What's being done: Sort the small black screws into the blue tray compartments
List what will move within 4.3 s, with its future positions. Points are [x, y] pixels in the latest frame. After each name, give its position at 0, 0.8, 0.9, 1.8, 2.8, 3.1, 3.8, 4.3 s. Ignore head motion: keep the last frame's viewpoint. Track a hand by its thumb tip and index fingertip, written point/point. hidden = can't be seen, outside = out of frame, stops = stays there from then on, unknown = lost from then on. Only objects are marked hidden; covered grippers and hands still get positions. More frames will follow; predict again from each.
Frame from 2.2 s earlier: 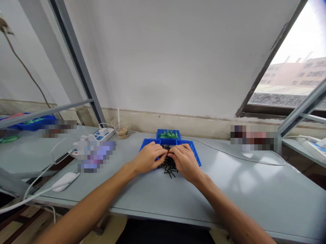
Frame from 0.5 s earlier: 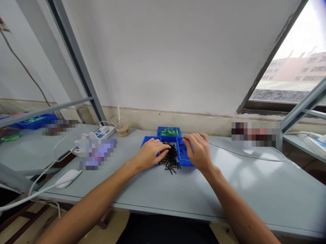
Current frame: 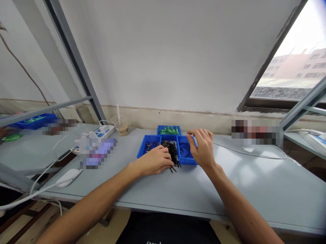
small black screw: hidden hidden [174, 154] [170, 148] [170, 149] [168, 147] [170, 150] [170, 150]
left hand: [171, 166]/[174, 167] [173, 158]/[173, 159] [173, 157]/[172, 157] [170, 150]/[169, 150] [168, 150]/[170, 151] [167, 149]/[168, 150] [168, 152]/[170, 154] [168, 152]/[170, 154]
right hand: [188, 135]/[187, 135] [179, 143]/[177, 147] [177, 147]/[174, 151] [173, 148]/[173, 150] [172, 148]/[174, 151] [171, 150]/[171, 144] [171, 149]/[172, 153] [171, 149]/[173, 153]

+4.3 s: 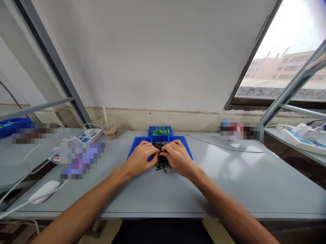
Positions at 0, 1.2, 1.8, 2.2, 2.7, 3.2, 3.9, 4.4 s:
small black screw: [160, 152] [160, 152] [159, 151] [159, 151] [160, 152] [162, 149] [173, 142] hidden
left hand: [158, 154]/[160, 156] [159, 154]/[160, 156] [159, 154]/[158, 158] [159, 155]/[158, 158] [159, 155]/[160, 158] [161, 155]/[162, 154] [162, 174]/[164, 177] [164, 170]/[166, 168]
right hand: [161, 151]/[163, 154] [161, 152]/[163, 155] [162, 152]/[160, 152] [160, 153]/[161, 155] [161, 152]/[163, 157] [164, 149]/[163, 152] [174, 142]/[173, 144] [172, 143]/[171, 145]

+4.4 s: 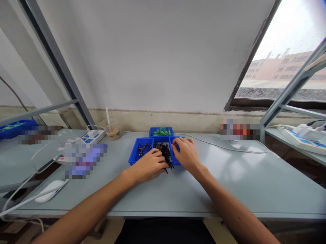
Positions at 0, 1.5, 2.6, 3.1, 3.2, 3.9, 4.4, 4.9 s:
left hand: [166, 170]/[168, 168] [164, 163]/[162, 164] [160, 151]/[162, 151] [161, 151]/[163, 149] [161, 150]/[162, 149] [160, 150]/[163, 150] stops
right hand: [173, 144]/[173, 146] [171, 145]/[171, 147] [166, 150]/[165, 153] [165, 150]/[164, 152] stops

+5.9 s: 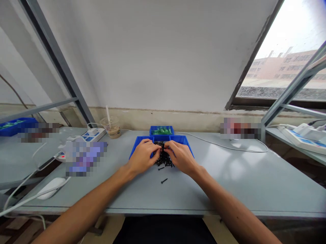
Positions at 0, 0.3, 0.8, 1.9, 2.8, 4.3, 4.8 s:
right hand: [166, 148]/[164, 148] [165, 148]/[164, 150] [164, 149]/[164, 150] [165, 149]/[163, 151] [164, 150]/[162, 150] [164, 150]/[163, 153] [164, 150]/[166, 155]

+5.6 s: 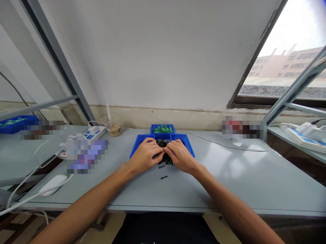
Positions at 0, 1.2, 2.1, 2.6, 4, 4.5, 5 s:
small black screw: [165, 148] [177, 137] hidden hidden hidden hidden hidden
small black screw: [165, 177] [165, 177] [163, 155] [163, 145] stops
left hand: [164, 152]/[164, 154] [168, 168]/[166, 167] [166, 167]/[165, 168] [162, 149]/[162, 150] [163, 148]/[164, 146] [160, 147]/[163, 148] [161, 148]/[163, 149]
right hand: [165, 147]/[169, 156] [178, 138]/[176, 141] [169, 145]/[166, 148] stops

